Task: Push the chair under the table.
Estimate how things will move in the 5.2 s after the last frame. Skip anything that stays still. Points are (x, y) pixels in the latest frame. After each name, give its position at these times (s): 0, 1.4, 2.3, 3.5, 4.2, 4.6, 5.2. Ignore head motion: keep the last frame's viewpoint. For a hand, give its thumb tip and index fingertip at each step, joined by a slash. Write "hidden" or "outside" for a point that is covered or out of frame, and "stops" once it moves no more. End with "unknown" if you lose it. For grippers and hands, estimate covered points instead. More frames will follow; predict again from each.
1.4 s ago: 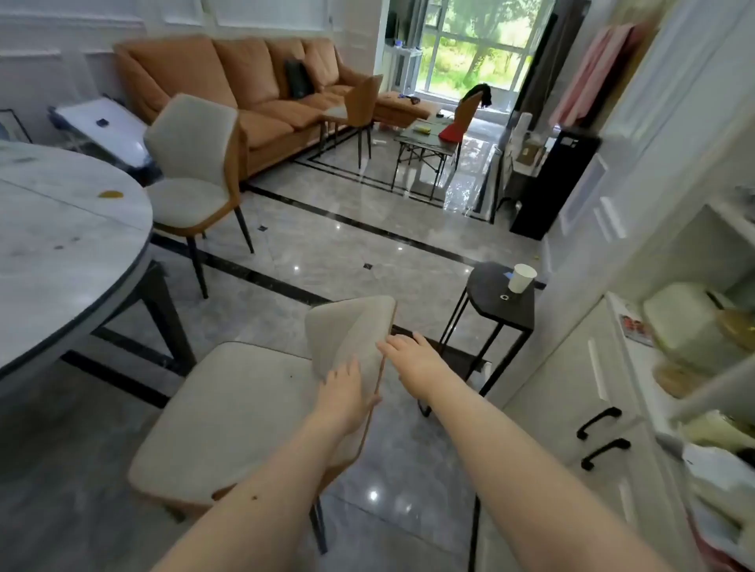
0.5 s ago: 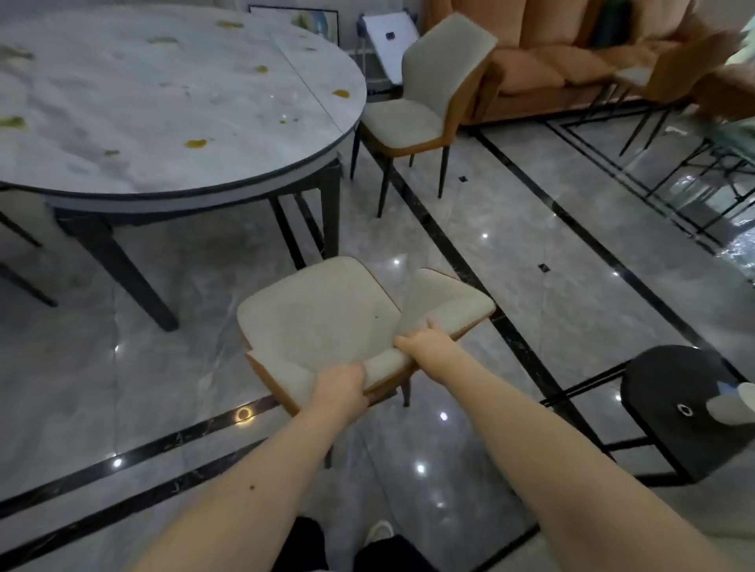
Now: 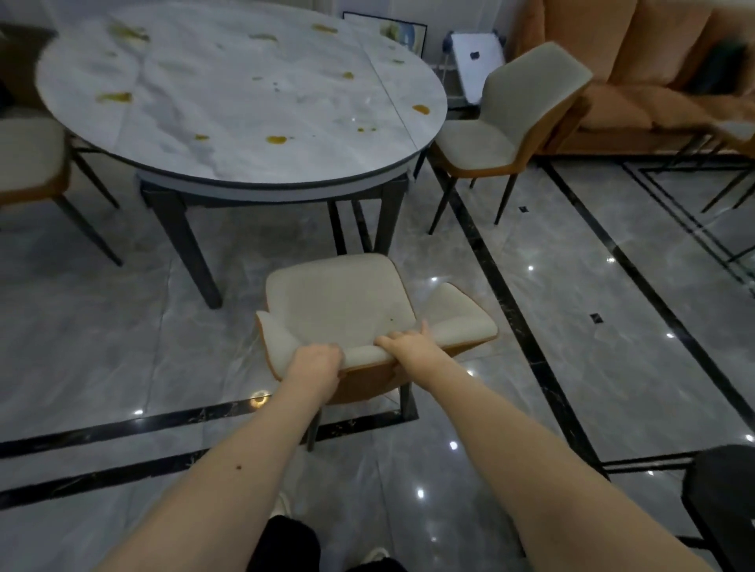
cream and orange dining chair: (357, 334) (298, 253) (292, 215) (293, 219) stops
left hand: (342, 364)/(334, 354) (257, 274)/(260, 261) (251, 229)/(255, 214) (253, 233)/(255, 219) (250, 232)/(254, 220) stops
right hand: (397, 356)/(378, 342) (350, 269)/(338, 254) (331, 226)/(323, 213) stops

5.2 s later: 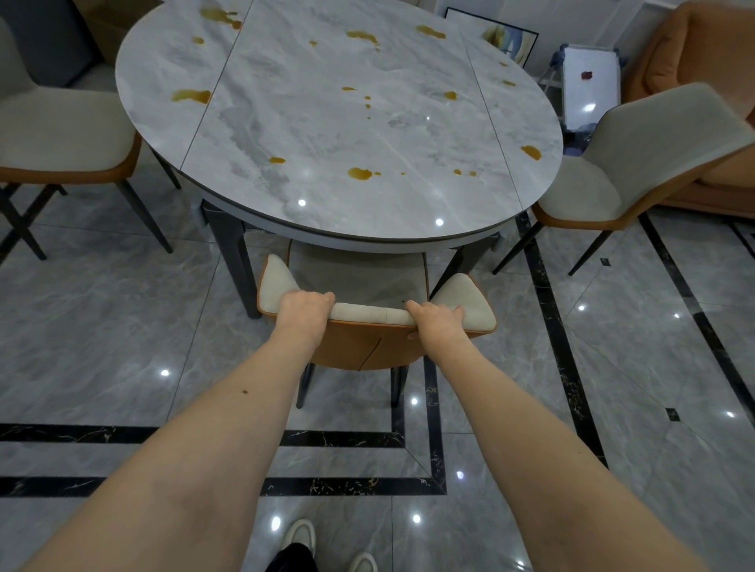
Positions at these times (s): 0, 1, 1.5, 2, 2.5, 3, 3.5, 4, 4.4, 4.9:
cream and orange dining chair: (367, 309) (368, 310) (367, 310) (362, 308) (328, 319) stops
left hand: (317, 312)/(324, 297) (314, 320)/(321, 300) (313, 318)/(319, 300) (332, 326)/(334, 303) (518, 289)/(509, 281) (654, 269)/(637, 261) (748, 213)/(739, 213) outside outside (738, 100)/(707, 107)
right hand: (412, 331)/(408, 310) (412, 333)/(408, 314) (411, 333)/(407, 312) (421, 337)/(413, 310) (569, 314)/(563, 285) (714, 288)/(708, 265) outside outside outside (728, 101)/(715, 89)

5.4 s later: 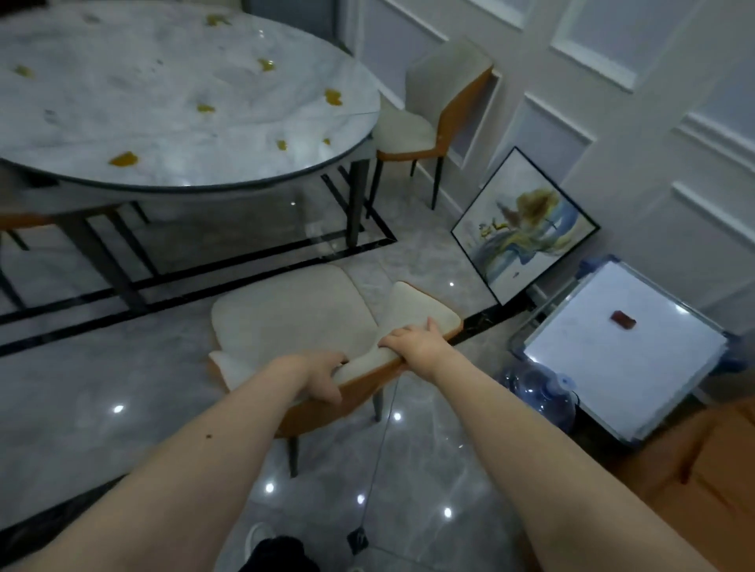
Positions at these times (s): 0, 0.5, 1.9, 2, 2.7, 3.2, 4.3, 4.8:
cream and orange dining chair: (324, 342) (317, 316) (220, 289) (220, 289) (220, 289) hidden hidden hidden
left hand: (342, 405)/(348, 365) (332, 327)/(346, 301) (351, 201)/(342, 199) (383, 188)/(374, 185) (466, 130)/(457, 128) (479, 87)/(472, 84) (476, 74)/(468, 74) (467, 85)/(462, 85)
right hand: (401, 357)/(380, 341) (408, 289)/(387, 277) (386, 190)/(380, 180) (413, 181)/(408, 172) (494, 126)/(490, 120) (500, 84)/(500, 82) (480, 58)/(485, 50) (475, 62)/(483, 53)

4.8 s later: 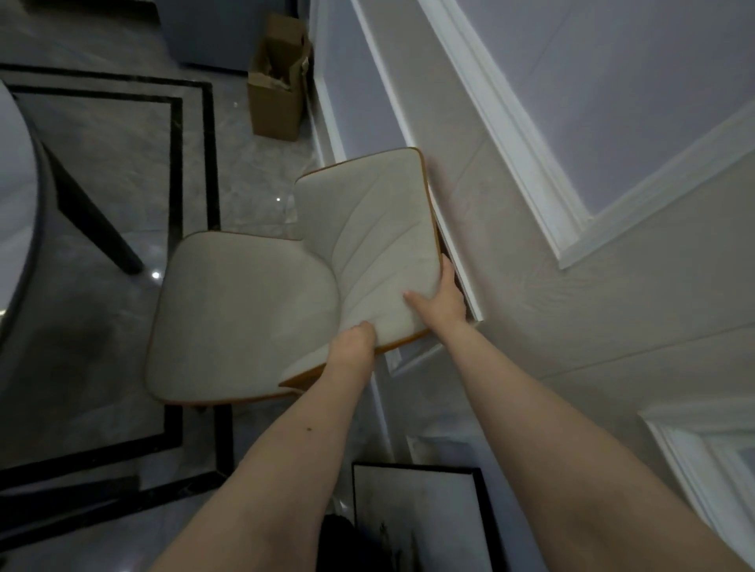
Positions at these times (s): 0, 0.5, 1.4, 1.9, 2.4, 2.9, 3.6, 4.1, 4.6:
cream and orange dining chair: (313, 289) (239, 293) (181, 287) (196, 269) stops
left hand: (366, 348)/(361, 328) (244, 371)/(241, 351) (105, 363)/(119, 331) (192, 172)/(193, 146) (174, 55)/(170, 49) outside outside outside outside
right hand: (405, 292)/(444, 255) (287, 313)/(336, 264) (165, 309)/(211, 279) (255, 174)/(259, 155) (227, 47)/(225, 36) outside outside outside outside

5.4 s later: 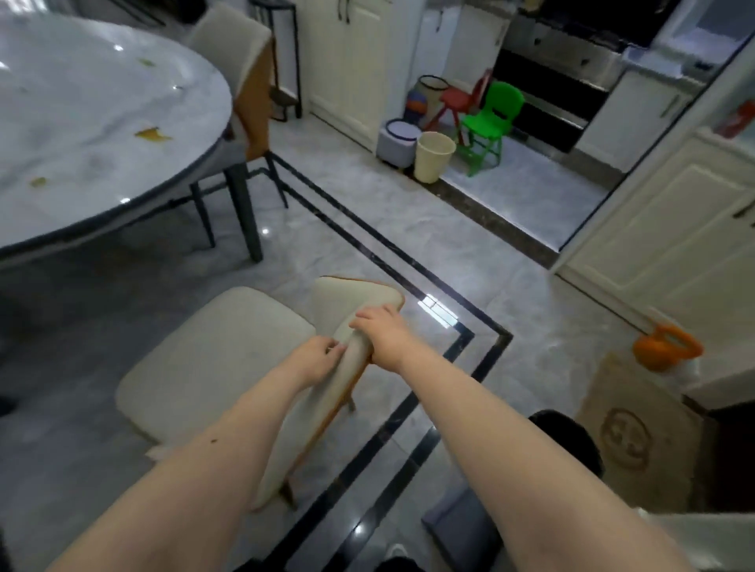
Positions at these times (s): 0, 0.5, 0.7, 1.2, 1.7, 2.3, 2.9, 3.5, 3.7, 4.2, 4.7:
cream and orange dining chair: (277, 377) (278, 378) (274, 379) (252, 354) (204, 301) (158, 280) (153, 278) (162, 285) stops
left hand: (342, 344)/(336, 354) (342, 384)/(305, 388) (340, 417)/(317, 390) (296, 362)/(286, 328) (211, 281)/(203, 251) (118, 244)/(106, 237) (108, 255)/(92, 238) (106, 275)/(102, 254) (108, 266)/(100, 254) (110, 261)/(88, 260) (117, 266)/(88, 261)
right hand: (366, 347)/(349, 319) (353, 364)/(337, 346) (352, 361)/(343, 346) (317, 331)/(305, 315) (242, 261)/(224, 251) (165, 235)/(145, 218) (171, 236)/(140, 208) (190, 242)/(158, 224) (197, 237)/(161, 223) (197, 231)/(169, 221) (193, 230)/(169, 223)

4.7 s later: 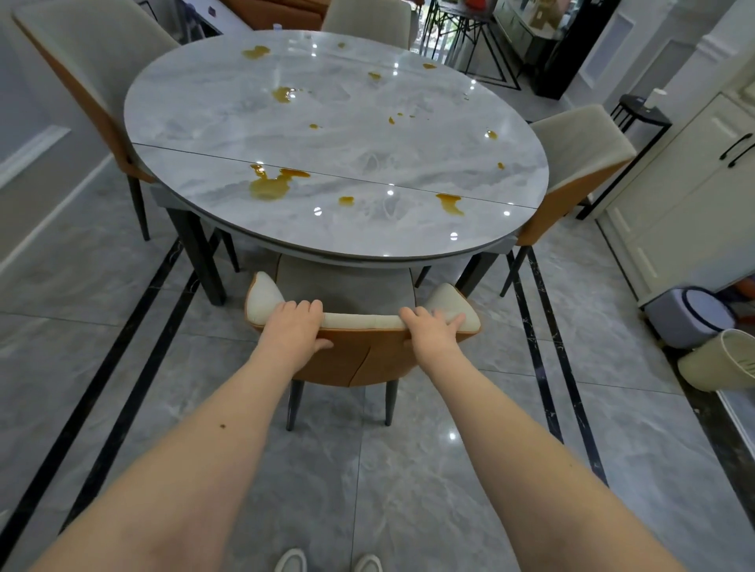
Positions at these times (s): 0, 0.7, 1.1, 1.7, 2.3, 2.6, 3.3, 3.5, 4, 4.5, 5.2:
left hand: (334, 332)/(319, 312) (311, 334)/(315, 302) (302, 340)/(312, 304) (299, 340)/(309, 303) (300, 333)/(309, 301) (302, 333)/(310, 300) (300, 331)/(310, 302) (304, 330)/(309, 301) (309, 326)/(305, 308) (307, 326)/(308, 310) (302, 334)/(308, 310)
right hand: (416, 342)/(402, 317) (416, 341)/(403, 317) (410, 347)/(398, 324) (404, 343)/(395, 323) (406, 347)/(394, 322) (408, 350)/(394, 319) (411, 352)/(393, 320) (411, 351)/(393, 319) (428, 362)/(411, 310) stops

